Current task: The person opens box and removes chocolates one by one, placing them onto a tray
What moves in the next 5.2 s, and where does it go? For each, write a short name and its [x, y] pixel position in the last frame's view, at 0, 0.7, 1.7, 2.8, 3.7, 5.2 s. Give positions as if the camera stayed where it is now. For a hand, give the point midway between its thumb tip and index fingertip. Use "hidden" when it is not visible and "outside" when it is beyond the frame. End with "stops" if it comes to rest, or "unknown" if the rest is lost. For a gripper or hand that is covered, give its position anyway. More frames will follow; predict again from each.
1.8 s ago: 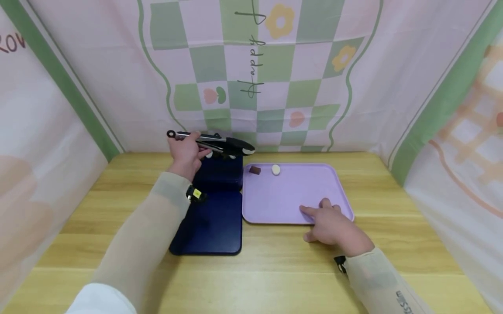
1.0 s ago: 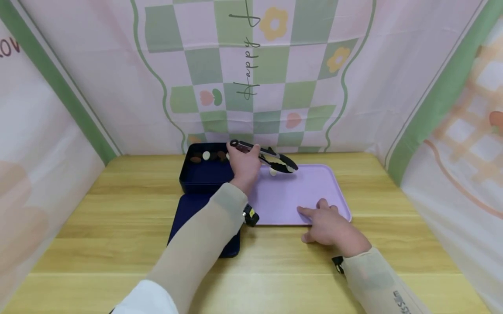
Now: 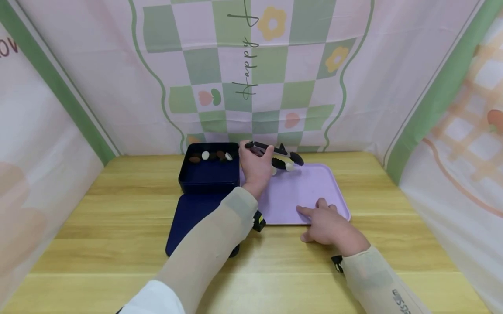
black and steel tongs: [275, 154] [276, 151] [281, 154] [209, 125] [205, 142] [205, 148]
left hand: [274, 144] [275, 141] [279, 143] [209, 113] [208, 130] [208, 135]

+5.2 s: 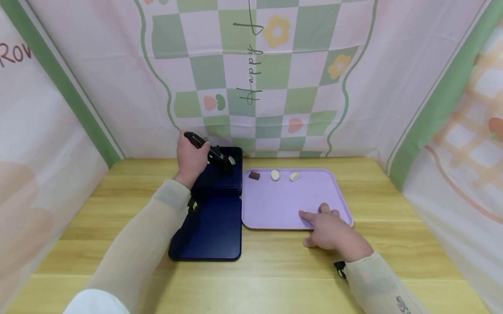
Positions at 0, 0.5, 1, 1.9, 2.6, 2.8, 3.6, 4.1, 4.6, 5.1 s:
black and steel tongs: [209, 152] [200, 153] [200, 152] [260, 154] [290, 164] [291, 165] [297, 166] [301, 168] [295, 157] [252, 136]
dark round chocolate: hidden hidden [235, 157] [294, 161] [314, 173] stops
left hand: [212, 139] [197, 140] [195, 142] [251, 141] [290, 156] [293, 156] [299, 156] [302, 159] [290, 146] [245, 123]

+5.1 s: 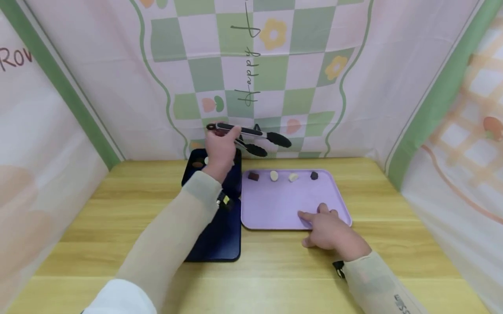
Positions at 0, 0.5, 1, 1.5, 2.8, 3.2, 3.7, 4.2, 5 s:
black and steel tongs: [250, 137] [206, 133] [195, 142] [199, 144] [200, 149] [201, 152] [193, 154] [189, 155] [201, 151]
brown oval chocolate: [197, 164] [197, 164] [197, 164] [197, 164] [208, 168] [213, 171] hidden hidden hidden
left hand: [243, 124] [204, 121] [201, 131] [205, 136] [206, 141] [205, 142] [193, 142] [185, 146] [198, 140]

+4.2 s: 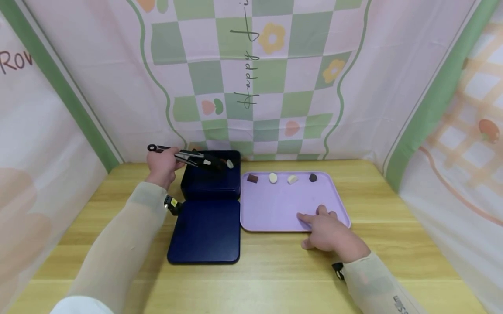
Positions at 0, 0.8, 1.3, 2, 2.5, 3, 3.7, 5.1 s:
black and steel tongs: [189, 157] [201, 153] [221, 164] [244, 174] [246, 173] [247, 173] [246, 174] [202, 149]
left hand: [184, 148] [198, 142] [220, 153] [254, 167] [257, 168] [255, 167] [254, 167] [199, 141]

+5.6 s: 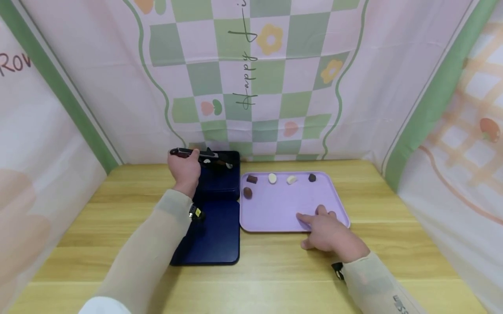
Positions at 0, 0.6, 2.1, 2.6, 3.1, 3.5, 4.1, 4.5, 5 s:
black and steel tongs: [203, 157] [203, 159] [198, 162] [215, 166] [232, 173] [240, 177] [244, 174] [242, 171] [202, 147]
white oval chocolate: [229, 165] [229, 164] [238, 161] [258, 171] [269, 185] [274, 189] [270, 190] stops
left hand: [203, 149] [202, 152] [193, 154] [213, 155] [231, 160] [241, 165] [245, 164] [239, 159] [199, 138]

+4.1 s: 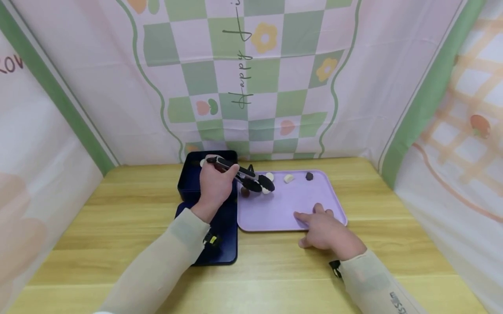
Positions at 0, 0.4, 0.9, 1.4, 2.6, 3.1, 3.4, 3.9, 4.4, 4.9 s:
black and steel tongs: [240, 174] [238, 170] [198, 147] [197, 153] [199, 160] [198, 160] [200, 159] [198, 161] [199, 159] [207, 147]
left hand: [241, 163] [236, 158] [195, 138] [197, 146] [194, 153] [194, 153] [196, 153] [195, 154] [195, 153] [206, 139]

